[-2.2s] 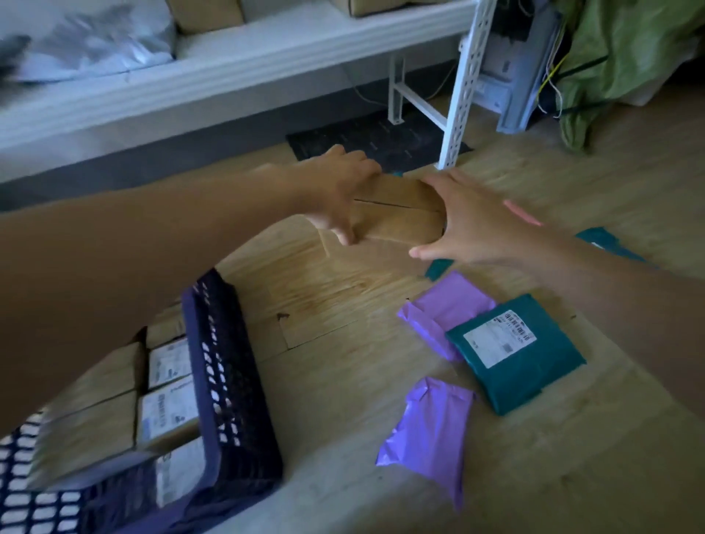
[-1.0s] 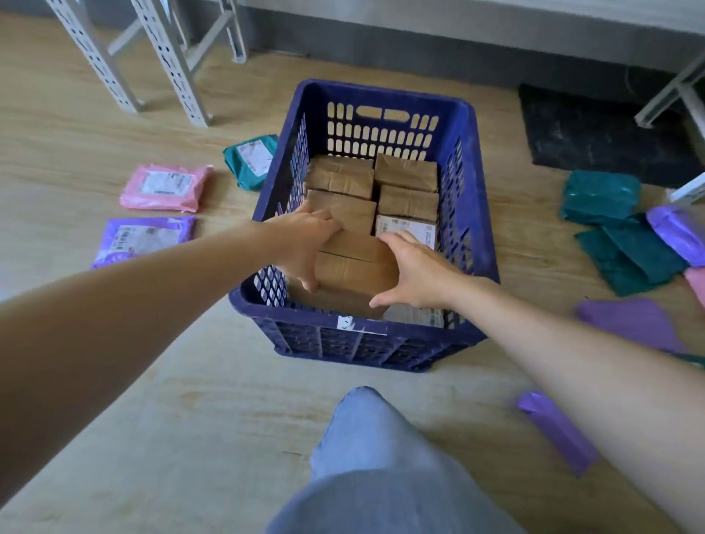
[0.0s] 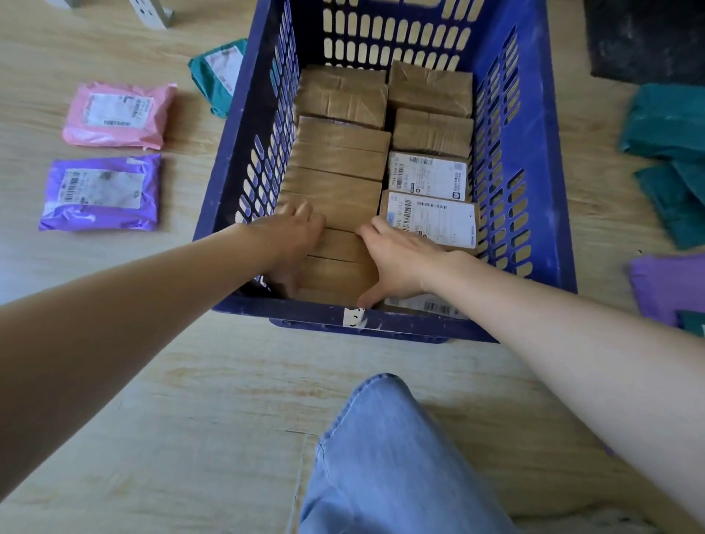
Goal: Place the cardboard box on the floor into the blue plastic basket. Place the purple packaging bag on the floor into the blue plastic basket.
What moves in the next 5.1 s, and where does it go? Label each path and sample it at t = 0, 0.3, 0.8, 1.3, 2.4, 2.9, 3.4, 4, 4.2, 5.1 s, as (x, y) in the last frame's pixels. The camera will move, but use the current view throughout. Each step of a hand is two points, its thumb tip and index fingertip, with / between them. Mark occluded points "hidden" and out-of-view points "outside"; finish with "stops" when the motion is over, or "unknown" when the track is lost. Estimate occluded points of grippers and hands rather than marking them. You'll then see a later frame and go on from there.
purple packaging bag: (599, 397) (599, 397) (599, 397) (599, 397) (610, 384) (626, 375) outside (688, 202) (541, 181) (412, 232)
left hand: (292, 301)/(312, 226) (286, 296)/(312, 212) (325, 255)/(332, 200) (580, 264)/(574, 202) (607, 390)/(587, 353) (608, 382)/(604, 362) (668, 377)/(666, 359) (615, 180)/(600, 159) (491, 193)/(464, 86) (406, 249)/(358, 219)
right hand: (355, 305)/(356, 231) (356, 301)/(348, 227) (386, 255)/(388, 204) (659, 247)/(682, 189) (627, 419)/(633, 412) (646, 406)/(651, 387) outside outside (582, 235)/(612, 146) (407, 262)/(429, 200)

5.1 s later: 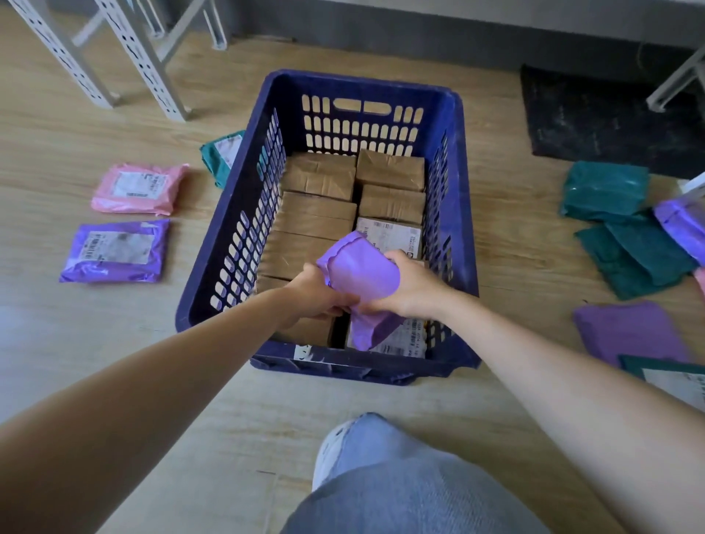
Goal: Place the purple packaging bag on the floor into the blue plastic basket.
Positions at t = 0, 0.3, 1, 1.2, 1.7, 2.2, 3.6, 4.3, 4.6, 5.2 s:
purple packaging bag: (363, 284) (363, 285) (371, 323) (372, 325) (388, 322) stops
green packaging bag with white label: (668, 381) (668, 381) (668, 381) (668, 381) (668, 381) (668, 381) (674, 417) outside (581, 187) (352, 145)
left hand: (358, 298)/(324, 274) (358, 280)/(339, 286) (348, 326)/(358, 289) (350, 325)/(359, 289) (396, 272)/(408, 245) (609, 343)/(624, 316) (656, 413)/(649, 389) (693, 291)/outside (509, 210)/(499, 152) (270, 205)/(263, 170)
right hand: (354, 308)/(377, 259) (364, 326)/(399, 262) (401, 352)/(387, 296) (397, 346)/(390, 288) (467, 296)/(471, 228) (667, 371)/outside outside outside outside (425, 160)/(502, 84)

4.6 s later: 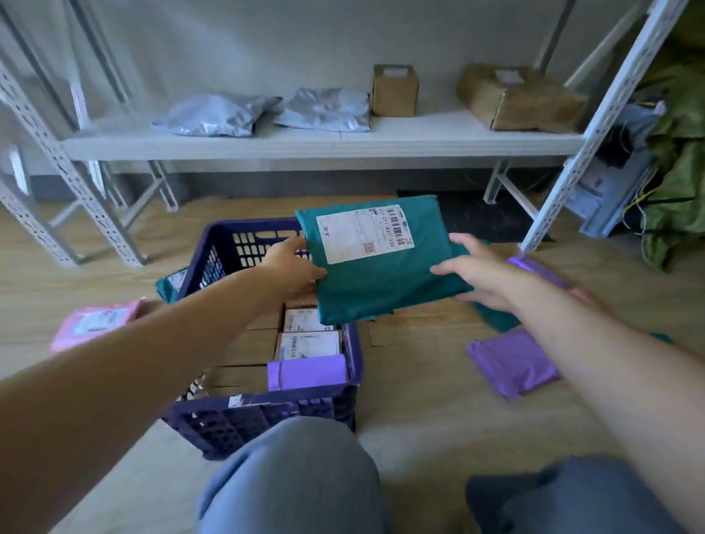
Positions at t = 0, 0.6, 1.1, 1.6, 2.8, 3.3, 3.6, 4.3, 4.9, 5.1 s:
green packaging bag with white label: (380, 258) (261, 258) (271, 274) (292, 307) (301, 322) stops
purple packaging bag with folded flap: (514, 361) (514, 361) (514, 361) (514, 361) (514, 361) (514, 361) (514, 361) (505, 360) (499, 355) (488, 326)
left hand: (325, 273)/(320, 248) (203, 299)/(198, 280) (252, 313)/(237, 307) (263, 324)/(249, 328) (289, 314)/(276, 294) (402, 277)/(400, 256) (479, 306)/(472, 288) (495, 374)/(478, 367) (478, 350)/(467, 339) (466, 324)/(458, 312)
right hand: (431, 273)/(438, 238) (291, 259)/(324, 217) (272, 296)/(299, 274) (303, 318)/(323, 296) (308, 306)/(318, 282) (457, 268)/(468, 245) (524, 298)/(534, 289) (526, 361)/(533, 351) (528, 357)/(531, 347) (517, 335)/(518, 323)

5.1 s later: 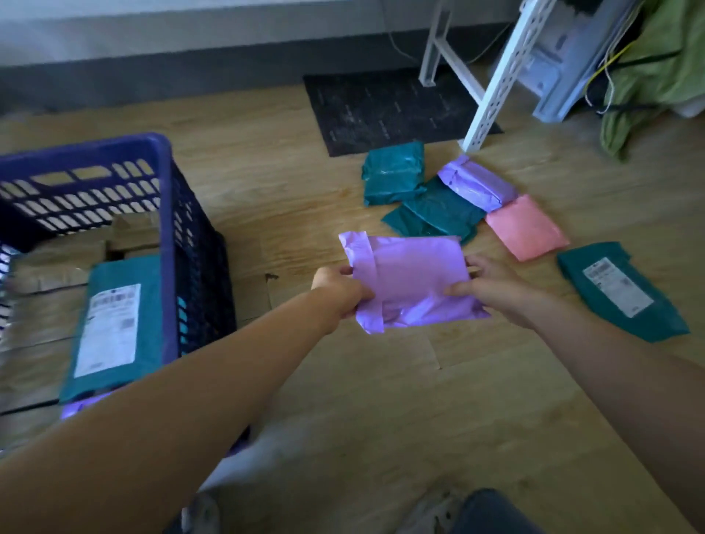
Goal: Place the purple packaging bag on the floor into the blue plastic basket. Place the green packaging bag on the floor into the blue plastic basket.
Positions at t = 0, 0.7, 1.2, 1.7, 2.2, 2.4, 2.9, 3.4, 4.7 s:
purple packaging bag with folded flap: (410, 281) (57, 193) (30, 218) (105, 229) (129, 226) (133, 226) (143, 225) stops
left hand: (371, 294)/(364, 272) outside outside (47, 250)/(64, 236) (72, 247)/(83, 228) (81, 245)/(89, 227) (27, 220)/(40, 193) (172, 172)/(183, 129) (373, 191)/(361, 190)
right hand: (444, 296)/(447, 274) (126, 244)/(151, 171) (79, 231)/(94, 160) (132, 228)/(137, 210) (158, 221)/(164, 214) (162, 233)/(170, 223) (118, 203)/(118, 172) (287, 156)/(297, 108) (409, 188)/(422, 176)

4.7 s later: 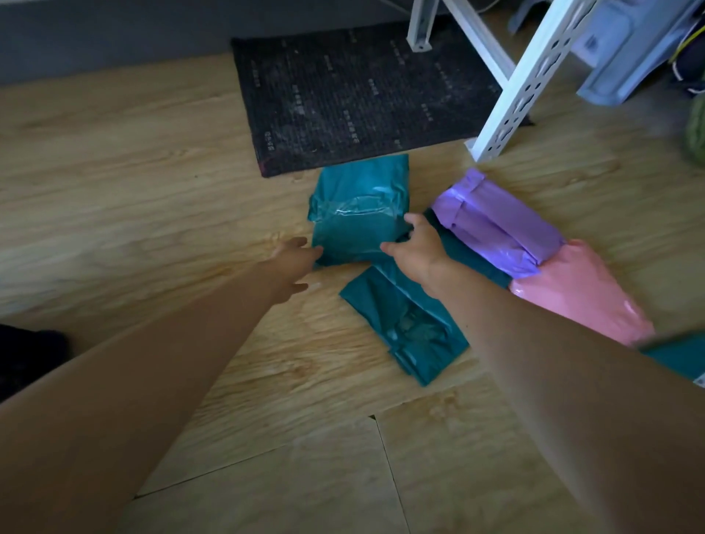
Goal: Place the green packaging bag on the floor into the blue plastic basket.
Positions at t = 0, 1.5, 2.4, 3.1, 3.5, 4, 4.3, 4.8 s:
thick green packaging bag: (359, 209) outside outside outside outside outside outside outside

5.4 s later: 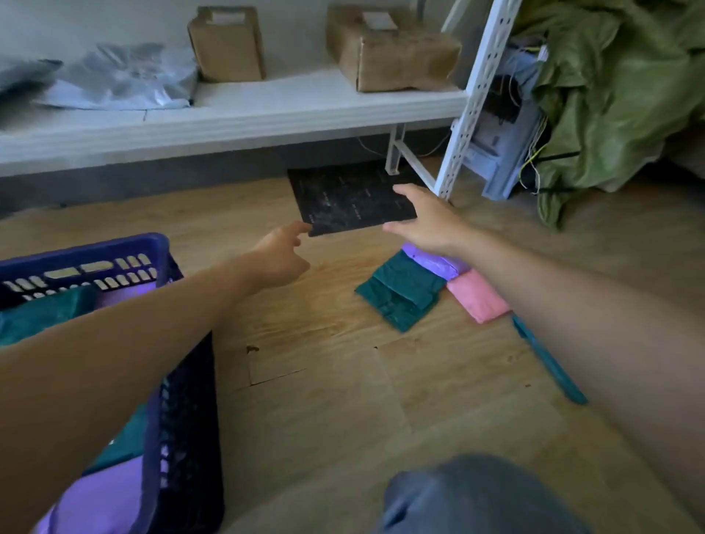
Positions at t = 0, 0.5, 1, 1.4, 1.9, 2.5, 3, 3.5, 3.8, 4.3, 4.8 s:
flat green packaging bag: (391, 302) (391, 302) (394, 306) (390, 312) (358, 312) (239, 276) (25, 359) outside outside outside outside
left hand: (308, 263)/(312, 223) (371, 282)/(371, 260) (377, 293)/(369, 279) (370, 304)/(362, 300) (330, 319)/(317, 310) (184, 327)/(171, 287) outside outside outside outside outside
right hand: (383, 222)/(393, 182) (429, 281)/(437, 267) (409, 312)/(426, 302) (410, 325)/(413, 318) (384, 333)/(386, 318) (275, 307)/(297, 262) (94, 384)/(139, 322) (71, 445)/(104, 382) (61, 458)/(86, 412) (73, 449)/(92, 401) (83, 395)/(103, 344)

